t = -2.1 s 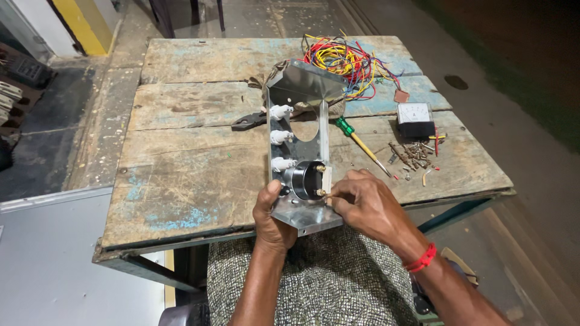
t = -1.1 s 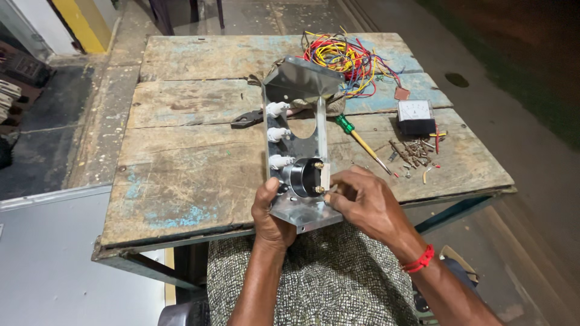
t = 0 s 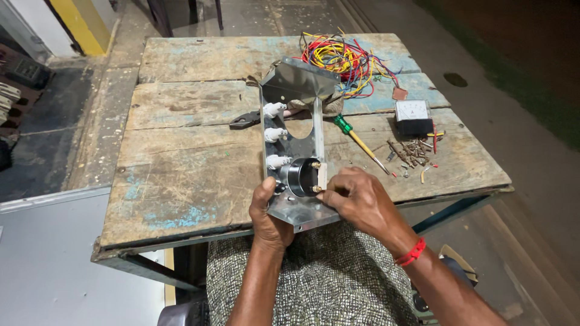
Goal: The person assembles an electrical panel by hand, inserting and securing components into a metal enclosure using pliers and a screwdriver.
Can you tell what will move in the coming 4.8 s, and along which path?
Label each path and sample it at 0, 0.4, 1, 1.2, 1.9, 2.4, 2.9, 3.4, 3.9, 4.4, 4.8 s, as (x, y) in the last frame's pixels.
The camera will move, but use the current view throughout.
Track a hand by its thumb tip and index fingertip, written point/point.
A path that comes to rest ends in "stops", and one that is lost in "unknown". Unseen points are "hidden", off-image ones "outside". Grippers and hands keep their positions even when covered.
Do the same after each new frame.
right hand: (326, 196)/(330, 197) (326, 199)/(331, 198) (324, 201)/(332, 203) (323, 198)/(337, 201) (326, 200)/(333, 199) (326, 199)/(339, 201) (325, 198)/(335, 204) (325, 199)/(339, 202) stops

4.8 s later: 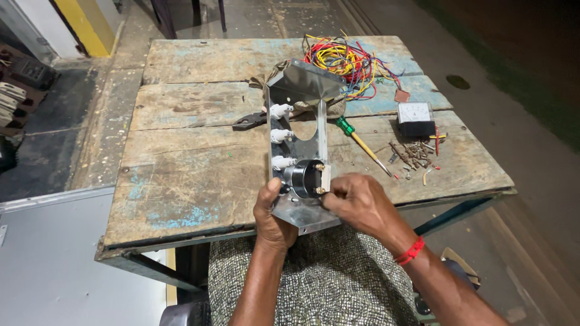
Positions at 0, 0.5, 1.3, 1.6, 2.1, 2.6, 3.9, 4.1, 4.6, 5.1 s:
right hand: (328, 198)/(343, 206) (326, 197)/(331, 197) (328, 204)/(341, 208) (328, 198)/(334, 198) (329, 199)/(332, 202) (327, 202)/(337, 204) (328, 198)/(329, 198) (327, 198)/(333, 209) (329, 199)/(336, 200) (330, 200)/(336, 205)

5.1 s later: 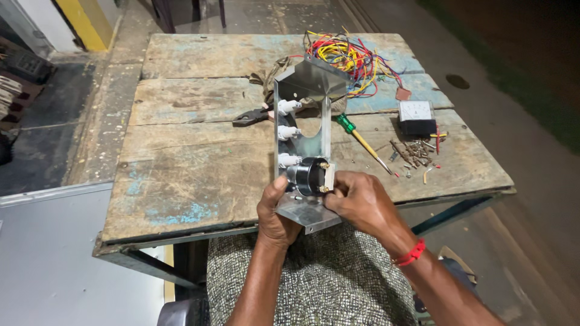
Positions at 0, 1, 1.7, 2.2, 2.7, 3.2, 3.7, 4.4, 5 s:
left hand: (282, 181)/(305, 168) (280, 181)/(304, 170) (279, 180)/(303, 170) (281, 181)/(306, 169) (282, 180)/(308, 169) (283, 182)/(306, 169) (279, 178)/(303, 164) (267, 174)/(299, 156) (269, 175)/(298, 158)
right hand: (330, 198)/(336, 203) (329, 195)/(331, 199) (326, 194)/(332, 203) (329, 196)/(333, 200) (333, 195)/(334, 196) (330, 197)/(333, 197) (331, 195)/(337, 199) (371, 167)/(373, 164) (368, 171)/(374, 171)

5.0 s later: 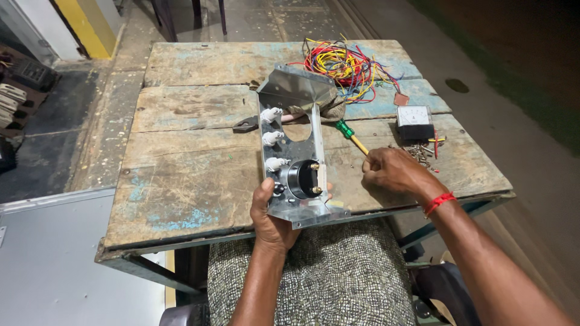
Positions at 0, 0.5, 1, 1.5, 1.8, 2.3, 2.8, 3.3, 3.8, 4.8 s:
left hand: (269, 183)/(298, 165) (266, 181)/(308, 168) (271, 182)/(308, 167) (268, 182)/(299, 166) (269, 181)/(294, 167) (268, 182)/(292, 167) (266, 181)/(289, 168) (263, 182)/(287, 166) (266, 180)/(310, 167) (268, 182)/(292, 168)
right hand: (368, 177)/(374, 177) (368, 174)/(371, 171) (368, 176)/(372, 173) (351, 170)/(345, 164) (310, 203)/(306, 195) (302, 209)/(295, 198) (300, 206)/(295, 198) (341, 165)/(339, 161) (359, 171)/(361, 164) (307, 206)/(304, 192)

